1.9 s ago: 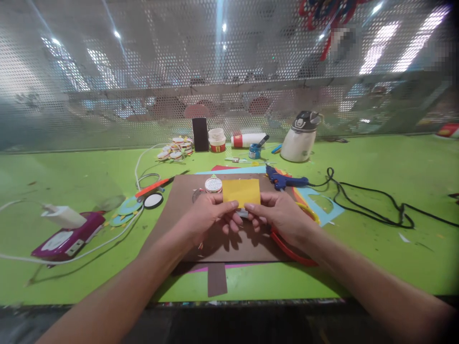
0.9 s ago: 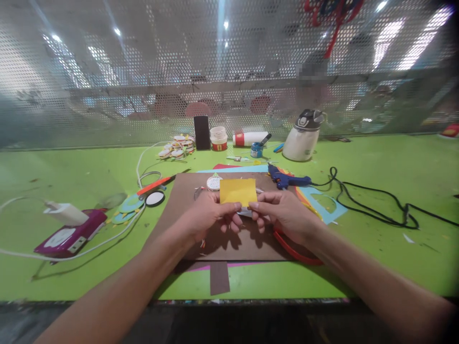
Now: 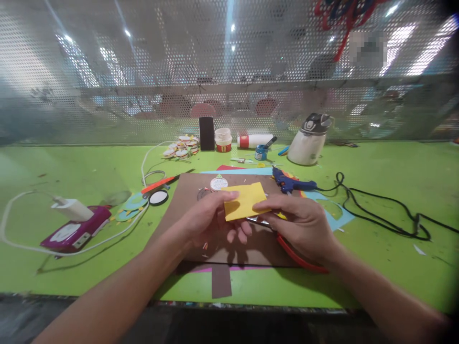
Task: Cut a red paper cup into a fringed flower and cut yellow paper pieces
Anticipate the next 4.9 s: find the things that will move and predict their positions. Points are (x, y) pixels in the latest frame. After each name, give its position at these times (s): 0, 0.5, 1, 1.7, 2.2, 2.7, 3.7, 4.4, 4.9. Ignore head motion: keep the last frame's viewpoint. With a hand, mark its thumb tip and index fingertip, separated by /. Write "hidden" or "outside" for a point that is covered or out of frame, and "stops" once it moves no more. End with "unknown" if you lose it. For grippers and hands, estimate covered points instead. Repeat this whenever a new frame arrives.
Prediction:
left hand: (240, 195)/(253, 215) (251, 208)/(254, 217) (256, 212)/(259, 223) (270, 218)/(266, 224) (265, 215)/(266, 226) (265, 214)/(266, 223) (269, 213)/(264, 219) (263, 213)/(264, 219) (262, 214)/(258, 226)
right hand: (261, 212)/(254, 211) (261, 214)/(253, 212) (260, 217)/(258, 217) (259, 212)/(265, 214) (260, 210)/(267, 205) (260, 208)/(261, 179) (258, 208)/(253, 192) (257, 214)/(262, 219) (255, 213)/(258, 221)

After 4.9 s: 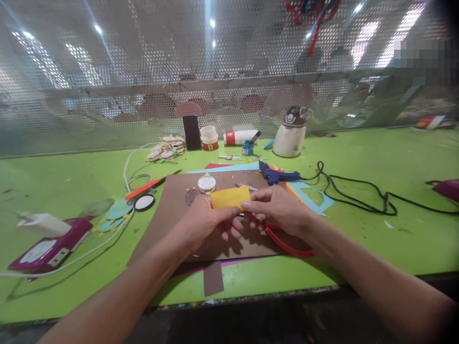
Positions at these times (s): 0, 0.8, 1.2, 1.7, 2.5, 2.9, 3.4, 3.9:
folded yellow paper sheet: (230, 199) (236, 195) (237, 195) (244, 196) (226, 186) (236, 193) (239, 189) (219, 174)
left hand: (247, 208)/(245, 220) (244, 206)/(248, 212) (239, 207)/(245, 218) (252, 210)/(254, 216) (228, 195)/(227, 203) (234, 195)/(230, 201) (237, 197)/(232, 201) (217, 183)/(214, 185)
right hand: (240, 208)/(245, 216) (241, 203)/(252, 213) (245, 200)/(255, 211) (239, 213)/(245, 212) (248, 190)/(254, 197) (238, 209)/(245, 213) (235, 202)/(241, 210) (283, 216)/(271, 215)

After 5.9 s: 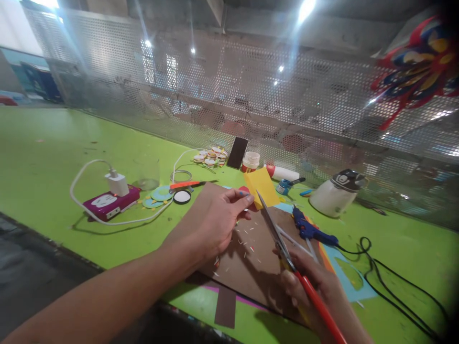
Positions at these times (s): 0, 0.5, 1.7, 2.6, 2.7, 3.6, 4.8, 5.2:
folded yellow paper sheet: (263, 187) (263, 187) (263, 190) (264, 192) (266, 194) (291, 229) hidden (246, 224)
small yellow paper strip: hidden hidden hidden hidden hidden hidden (261, 232) (258, 201)
large scissors with red and yellow handles: (287, 258) (287, 258) (287, 259) (291, 262) (294, 265) (331, 295) (319, 287) (313, 229)
left hand: (256, 196)/(257, 197) (257, 197)/(256, 199) (258, 199)/(256, 201) (258, 202)/(258, 202) (257, 203)/(257, 203) (276, 231)/(266, 229) (265, 228)/(262, 231) (260, 202)/(258, 202)

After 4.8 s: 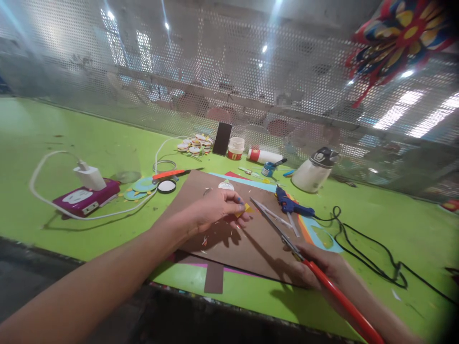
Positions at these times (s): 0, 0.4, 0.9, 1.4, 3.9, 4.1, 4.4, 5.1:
small yellow paper strip: (244, 209) (239, 181) (264, 223) (263, 215) (232, 167) (230, 167) (236, 167) (268, 214)
large scissors with red and yellow handles: (295, 250) (289, 201) (281, 208) (290, 211) hidden hidden hidden (300, 217)
left hand: (247, 206)/(245, 209) (240, 182)/(240, 182) (271, 220)/(263, 219) (269, 220)/(264, 220) (233, 166)/(231, 170) (233, 165)/(231, 169) (238, 168)/(237, 170) (273, 213)/(267, 217)
right hand: (290, 260)/(284, 252) (282, 212)/(277, 213) (266, 223)/(264, 208) (271, 221)/(271, 208) unknown

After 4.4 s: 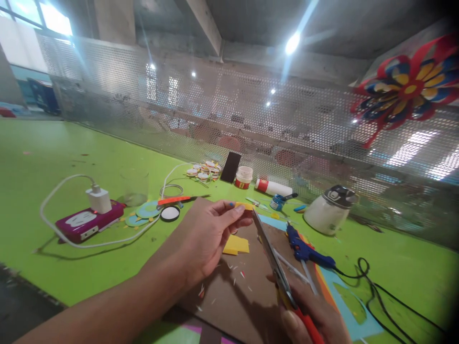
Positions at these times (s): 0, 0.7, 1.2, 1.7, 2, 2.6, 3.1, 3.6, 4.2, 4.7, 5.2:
small yellow paper strip: (245, 206) (280, 267) (279, 284) (280, 294) (264, 235) (261, 224) (262, 228) stops
large scissors with red and yellow handles: hidden (320, 277) (317, 277) (303, 284) (304, 269) (288, 294) (292, 298) stops
left hand: (247, 207)/(246, 209) (286, 269)/(279, 273) (287, 293)/(279, 297) (281, 295)/(281, 307) (269, 239)/(261, 245) (267, 228)/(260, 235) (268, 232)/(260, 240) (264, 234)/(258, 239) (264, 233)/(258, 240) (263, 234)/(256, 241) (262, 234)/(255, 242)

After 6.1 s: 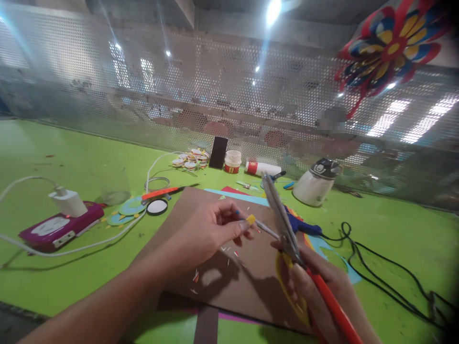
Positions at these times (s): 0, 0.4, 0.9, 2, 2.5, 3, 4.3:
small yellow paper strip: (250, 220) (268, 272) (269, 258) (259, 231) (238, 201) (240, 205) (240, 207)
large scissors with red and yellow handles: (290, 248) (289, 255) (291, 257) (294, 249) (276, 265) (276, 269) (278, 271)
left hand: (259, 223)/(247, 228) (275, 275)/(267, 283) (273, 258)/(268, 260) (269, 238)/(259, 245) (243, 204)/(243, 209) (247, 206)/(247, 212) (247, 209)/(249, 216)
right hand: (284, 263)/(271, 247) (276, 271)/(268, 252) (275, 271)/(266, 248) (277, 261)/(269, 242) (277, 289)/(261, 251) (271, 295)/(259, 257) (280, 294)/(259, 259)

